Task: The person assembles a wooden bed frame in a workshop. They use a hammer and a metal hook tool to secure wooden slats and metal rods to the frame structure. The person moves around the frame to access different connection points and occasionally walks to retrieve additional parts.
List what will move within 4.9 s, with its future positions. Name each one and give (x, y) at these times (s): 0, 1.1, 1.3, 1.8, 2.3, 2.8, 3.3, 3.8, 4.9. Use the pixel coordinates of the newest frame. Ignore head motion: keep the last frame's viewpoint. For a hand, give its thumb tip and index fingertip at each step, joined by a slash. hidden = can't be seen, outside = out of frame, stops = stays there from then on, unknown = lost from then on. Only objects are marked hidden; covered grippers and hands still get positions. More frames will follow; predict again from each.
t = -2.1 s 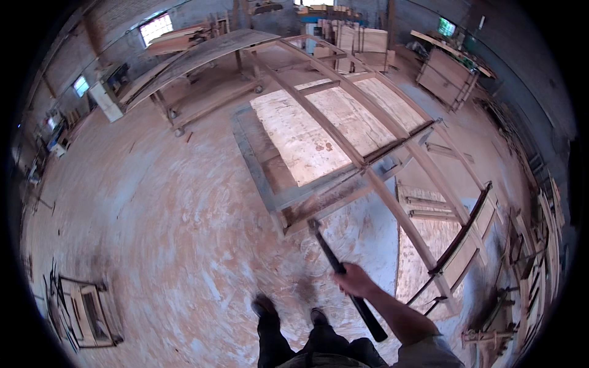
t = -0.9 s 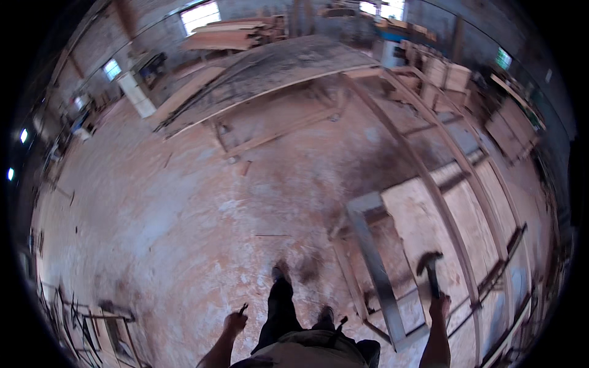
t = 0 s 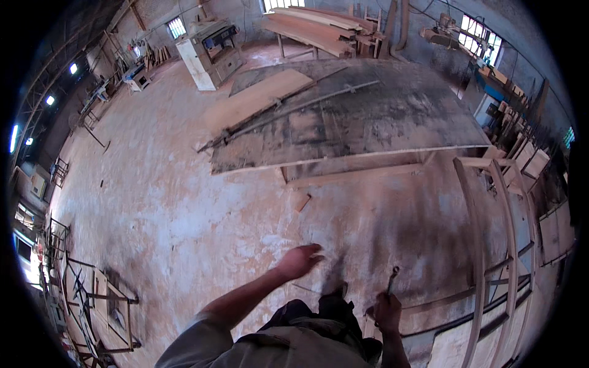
metal ring wrench: (389, 287) (364, 259) (363, 258) (401, 248) (449, 230) (459, 211) (460, 203) (487, 246) (488, 272)
long metal bar clamp: (274, 103) hidden hidden hidden (450, 122) (480, 153) (491, 156) (496, 182) (474, 269)
left hand: (322, 258)/(321, 250) (276, 112)/(275, 112) (289, 102)/(290, 103) (343, 68)/(355, 80) (450, 158)/(457, 163) (467, 186)/(469, 185) (473, 183)/(467, 188) (478, 191)/(466, 199) (486, 270)/(484, 275)
right hand: (381, 296)/(379, 300) (355, 259)/(352, 268) (356, 259)/(352, 266) (395, 269)/(396, 269) (444, 244)/(437, 239) (459, 215)/(454, 208) (455, 203)/(454, 205) (486, 229)/(477, 235) (495, 281)/(499, 283)

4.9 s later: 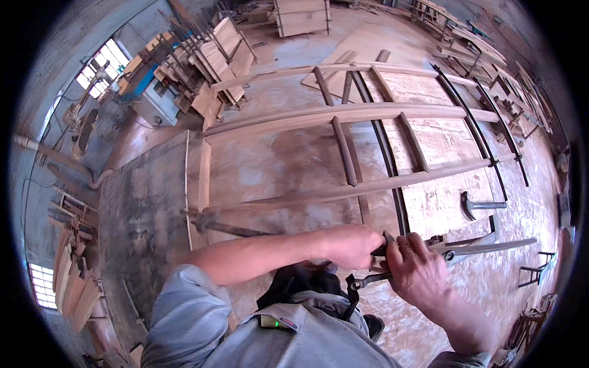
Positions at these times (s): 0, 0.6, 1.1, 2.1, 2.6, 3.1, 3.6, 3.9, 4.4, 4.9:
metal ring wrench: (377, 278) (376, 227) (367, 224) (351, 183) (348, 187) (352, 198) (360, 206) (359, 215) (356, 213) (353, 204)
long metal bar clamp: (354, 244) (307, 146) (327, 113) (335, 117) (333, 117) (335, 115) (334, 117) (332, 118) (336, 129) (335, 128)
left hand: (370, 261)/(373, 254) (343, 186)/(342, 186) (327, 123)/(327, 126) (334, 111)/(332, 113) (350, 168)/(352, 176) (350, 170)/(350, 175) (351, 172)/(351, 178) (350, 175)/(348, 182) (351, 161)/(340, 174) (344, 166)/(335, 175)
right hand: (394, 260)/(398, 248) (379, 226)/(384, 212) (365, 228)/(370, 214) (346, 187)/(355, 179) (347, 191)/(357, 186) (351, 201)/(361, 199) (358, 205)/(361, 205) (357, 215)/(360, 215) (357, 216)/(365, 208) (353, 209)/(363, 202)

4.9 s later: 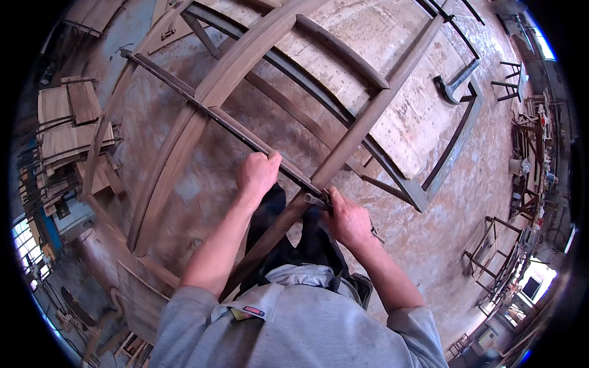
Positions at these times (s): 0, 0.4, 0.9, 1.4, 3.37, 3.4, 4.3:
metal ring wrench: (322, 204) (326, 213) (293, 213) (327, 193) (350, 184) (350, 184) (336, 210)
long metal bar clamp: (221, 120) (220, 122) (198, 117) (203, 136) (233, 137) (234, 136) (239, 136)
left hand: (272, 156)/(270, 171) (276, 156)/(270, 168) (278, 153)/(273, 166) (287, 149)/(286, 155) (271, 147)/(268, 158) (270, 147)/(268, 158) (267, 146)/(262, 153)
right hand: (327, 211)/(332, 191) (329, 220)/(335, 199) (304, 220)/(295, 206) (330, 188)/(330, 185) (352, 188)/(357, 188) (352, 187)/(357, 187) (337, 222)/(331, 208)

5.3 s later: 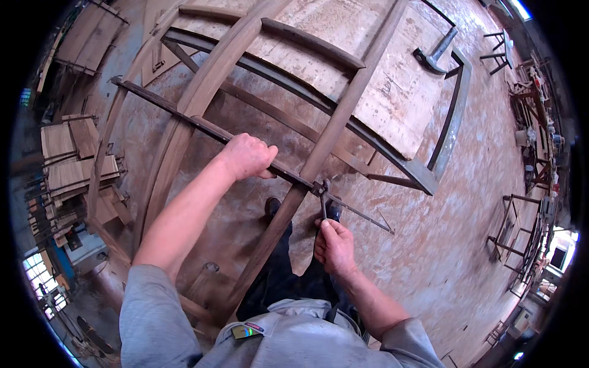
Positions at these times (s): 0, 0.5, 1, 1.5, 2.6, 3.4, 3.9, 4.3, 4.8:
metal ring wrench: (324, 212) (320, 214) (327, 213) (342, 197) (350, 234) (204, 289) (214, 291) (262, 318) (322, 343)
long metal bar clamp: (216, 133) (217, 133) (205, 124) (213, 131) (201, 102) stops
dark-topped rolling work table: (168, 351) (168, 351) (168, 351) (168, 351) (168, 351) outside outside outside outside
left hand: (267, 173)/(260, 156) (268, 174)/(262, 157) (272, 176)/(265, 157) (270, 177)/(266, 158) (305, 345)/(290, 353) (350, 357)/(340, 363) (355, 352)/(345, 358) (376, 347)/(367, 355) (409, 347)/(398, 355)
right hand: (323, 221)/(316, 226) (318, 221)/(311, 231) (328, 217)/(324, 231) (354, 206)/(358, 215) (327, 228)/(330, 231) (193, 300)/(197, 293) (205, 299)/(211, 291) (247, 328)/(253, 316) (323, 346)/(330, 338)

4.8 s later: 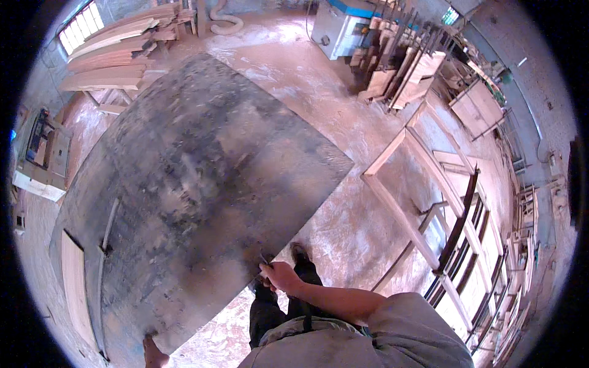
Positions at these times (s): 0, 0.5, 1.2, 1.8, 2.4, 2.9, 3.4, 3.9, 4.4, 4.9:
metal ring wrench: (268, 264) (324, 238) (354, 173) (379, 126) (404, 113) (440, 107) (463, 99) (469, 122) (471, 126) (490, 156)
long metal bar clamp: (460, 224) (460, 224) (460, 224) (460, 224) (460, 224) (460, 224) (460, 224) (460, 224) (458, 221) (477, 210)
dark-topped rolling work table: (189, 189) (155, 208) (156, 174) hidden hidden (167, 241) stops
left hand: (172, 348)/(152, 329) (224, 247)/(201, 229) (180, 280)/(167, 267) (231, 141)/(226, 138) (361, 61)/(361, 61) (348, 63)/(344, 63) (444, 99)/(444, 105) (474, 158)/(481, 165) (472, 177)/(470, 177) (485, 164)/(484, 169)
right hand: (266, 266)/(272, 274) (314, 248)/(317, 261) (341, 183)/(340, 197) (360, 140)/(353, 152) (390, 134)/(381, 137) (425, 120)/(418, 119) (449, 105)/(445, 103) (454, 126)/(452, 122) (457, 130)/(457, 126) (480, 159)/(477, 157)

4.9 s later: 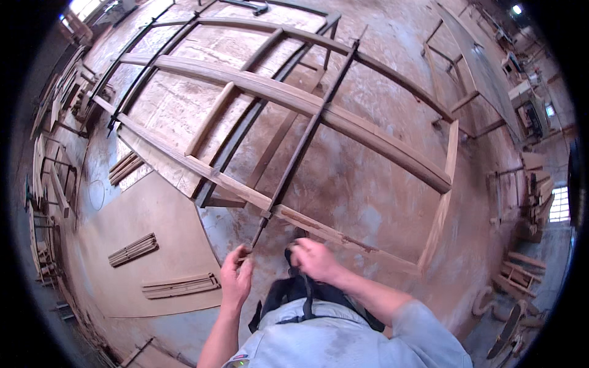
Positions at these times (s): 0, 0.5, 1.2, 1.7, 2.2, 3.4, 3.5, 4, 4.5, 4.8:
metal ring wrench: (294, 255) (176, 170) (186, 108) (186, 108) (186, 108) (186, 108) (186, 108) (186, 108) (186, 108) hidden
long metal bar clamp: (313, 124) (312, 131) (318, 124) (317, 124) (376, 147) (362, 236) (347, 215) (312, 148) (319, 115) (308, 125)
left hand: (248, 260)/(244, 249) (180, 158)/(182, 161) (288, 139)/(286, 130) (323, 126)/(321, 130) (381, 144)/(380, 156) (317, 77)/(315, 81) (320, 79)/(317, 83) (327, 99)/(324, 104) (333, 92)/(332, 103) (335, 84)/(335, 99)
right hand: (294, 250)/(294, 255) (273, 244)/(272, 247) (279, 228)/(260, 232) (266, 226)/(260, 234) (285, 246)/(287, 238) (291, 311)/(295, 311) (283, 293)/(286, 294) (271, 224)/(277, 225) (279, 215)/(276, 217) (255, 225)/(268, 225)

